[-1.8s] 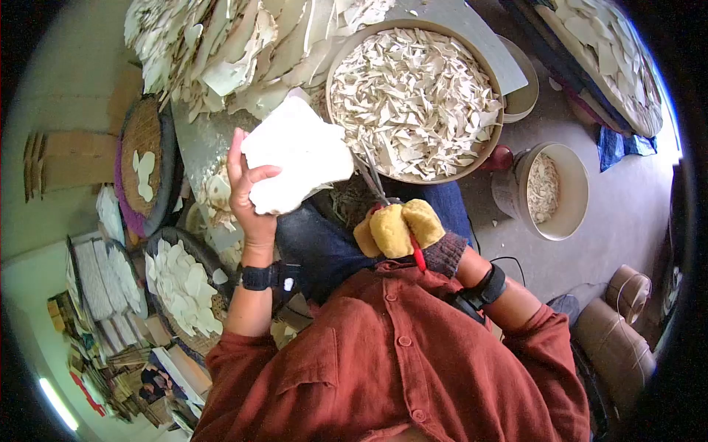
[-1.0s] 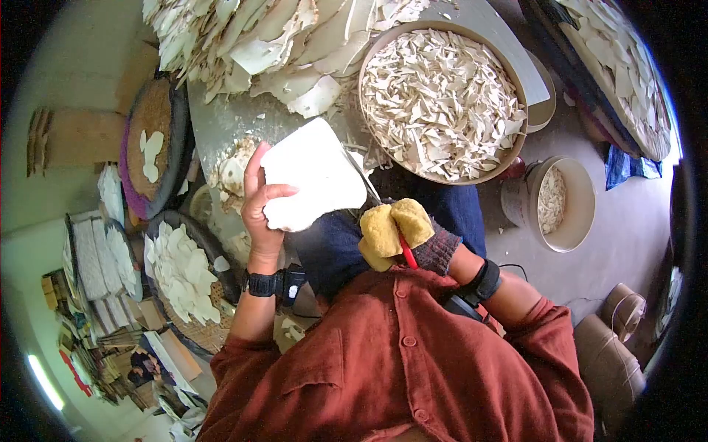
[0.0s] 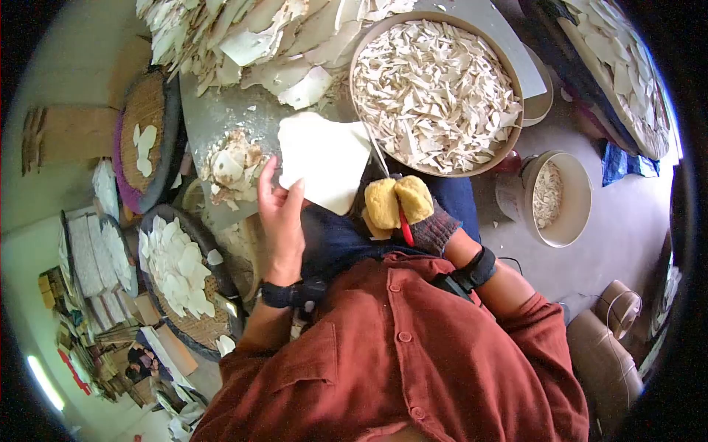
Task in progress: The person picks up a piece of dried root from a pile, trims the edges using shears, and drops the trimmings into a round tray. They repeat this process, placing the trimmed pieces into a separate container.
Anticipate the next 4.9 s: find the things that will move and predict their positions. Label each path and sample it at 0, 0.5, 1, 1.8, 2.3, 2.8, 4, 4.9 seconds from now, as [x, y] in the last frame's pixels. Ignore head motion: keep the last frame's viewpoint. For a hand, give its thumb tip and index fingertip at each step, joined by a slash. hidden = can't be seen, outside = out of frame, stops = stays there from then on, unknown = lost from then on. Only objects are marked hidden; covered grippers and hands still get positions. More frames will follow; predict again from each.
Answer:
shears with yellow padded handles: [391, 180] [375, 183] [375, 190] [363, 199] [367, 199] [378, 175] [373, 187] [400, 187]
large white dried root slice: [324, 161] [310, 152] [311, 156] [273, 158] [282, 163] [316, 167] [305, 160] [350, 159]
left hand: [300, 183]/[282, 160] [306, 168]/[275, 144] [305, 172]/[278, 143] [266, 167]/[264, 159] [273, 170]/[271, 160] [298, 194]/[281, 171] [297, 168]/[267, 153] [338, 164]/[314, 131]
right hand: [380, 212]/[368, 201] [366, 235]/[358, 207] [372, 214]/[361, 210] [378, 217]/[364, 215] [373, 225]/[359, 218] [367, 212]/[362, 193] [367, 220]/[364, 209] [387, 218]/[387, 204]

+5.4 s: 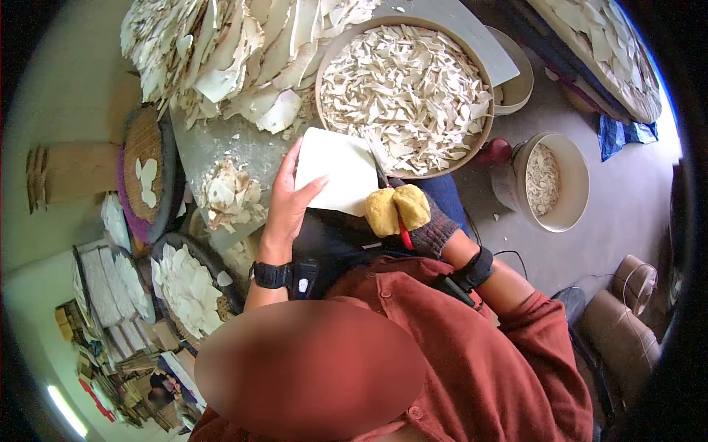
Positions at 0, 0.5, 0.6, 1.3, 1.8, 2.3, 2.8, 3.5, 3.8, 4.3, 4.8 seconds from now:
shears with yellow padded handles: [388, 188] [382, 194] [380, 189] [367, 198] [371, 198] [365, 216] [369, 253] [371, 249] [363, 251] [354, 245] [361, 210]
large white dried root slice: [337, 171] [316, 163] [323, 176] [311, 189] [313, 197] [137, 183] hidden hidden hidden hidden hidden
medium white dried root slice: [279, 112] [279, 112] [279, 112] [279, 112] [279, 112] [279, 112] [279, 112] [279, 112] [279, 112] [277, 138] [255, 171]
thin white root trimmings: hidden hidden hidden hidden hidden [320, 166] [377, 137] [344, 133] hidden hidden hidden
left hand: [325, 177]/[305, 140] [303, 167]/[287, 148] [307, 175]/[293, 153] [297, 189]/[285, 166] [294, 196]/[285, 169] [157, 198]/[155, 185] [373, 147]/[365, 137] [347, 141]/[352, 132] [288, 158]/[294, 154] [268, 158]/[271, 172] [232, 201]/[236, 191]
right hand: [377, 223]/[377, 208] [375, 221]/[370, 211] [370, 225]/[367, 210] [367, 219]/[353, 215] [370, 219]/[362, 211] [367, 211]/[360, 221] [368, 258]/[365, 253] [368, 257]/[361, 251] [359, 260]/[348, 252] [350, 255]/[340, 247] [361, 199]/[349, 208]

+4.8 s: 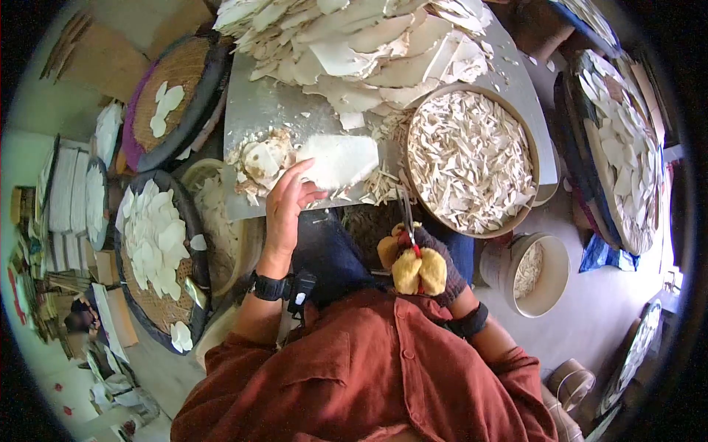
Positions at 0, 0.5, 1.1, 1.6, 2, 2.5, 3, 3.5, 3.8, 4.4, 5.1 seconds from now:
shears with yellow padded handles: [413, 241] [411, 223] [416, 216] [406, 220] [402, 222] [408, 226] [410, 223] [407, 224] [408, 226] [413, 224] [408, 231]
medium white dried root slice: [337, 161] [375, 175] [384, 197] [364, 186] [361, 188] [366, 194] [375, 183] [374, 192] [372, 193] [382, 203] [368, 200]
left hand: [306, 178]/[311, 170] [361, 188]/[342, 166] [379, 209]/[369, 178] [360, 197]/[341, 168] [355, 199]/[339, 166] [360, 204]/[354, 167] [360, 184]/[341, 160] [368, 188]/[356, 158] [368, 190]/[357, 161] [377, 199]/[369, 165] [364, 189]/[364, 168]
right hand: [417, 232]/[402, 235] [403, 246]/[397, 234] [403, 236]/[396, 221] [391, 249]/[387, 233] [389, 248]/[388, 236] [396, 253]/[390, 239] [402, 239]/[395, 230] [398, 242]/[390, 236] [397, 248]/[393, 240] [395, 258]/[398, 238] [398, 254]/[395, 246]

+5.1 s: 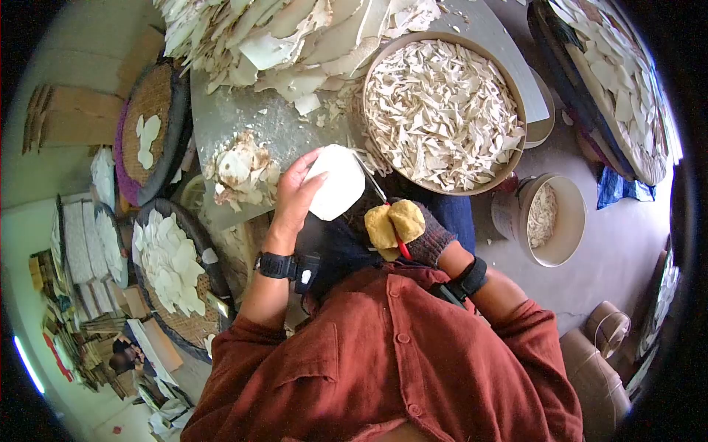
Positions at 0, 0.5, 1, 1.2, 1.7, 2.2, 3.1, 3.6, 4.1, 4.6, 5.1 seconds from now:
shears with yellow padded handles: [386, 203] [384, 200] [387, 208] [390, 210] [413, 208] [391, 214] [394, 203] [373, 198] [363, 204] [365, 202] [360, 220]
small white dried root fragment: [308, 103] [308, 103] [308, 103] [308, 103] [308, 103] [307, 103] [312, 142] [336, 162] [332, 173] [324, 169] [260, 209]
left hand: [326, 173]/[322, 150] [330, 176]/[333, 158] [328, 171]/[332, 162] [329, 173]/[333, 156] [554, 122]/[559, 102] [320, 110]/[304, 103] [306, 147]/[312, 137] [331, 167]/[321, 152] [325, 173]/[324, 159] [322, 170]/[320, 160] [252, 209]/[251, 196]
right hand: [380, 230]/[376, 222] [380, 223]/[372, 217] [391, 226]/[382, 220] [392, 227]/[385, 221] [408, 232]/[407, 242] [398, 227]/[390, 220] [385, 237]/[383, 227] [363, 238]/[360, 215] [357, 230]/[351, 222] [360, 224]/[350, 218] [362, 244]/[365, 241]

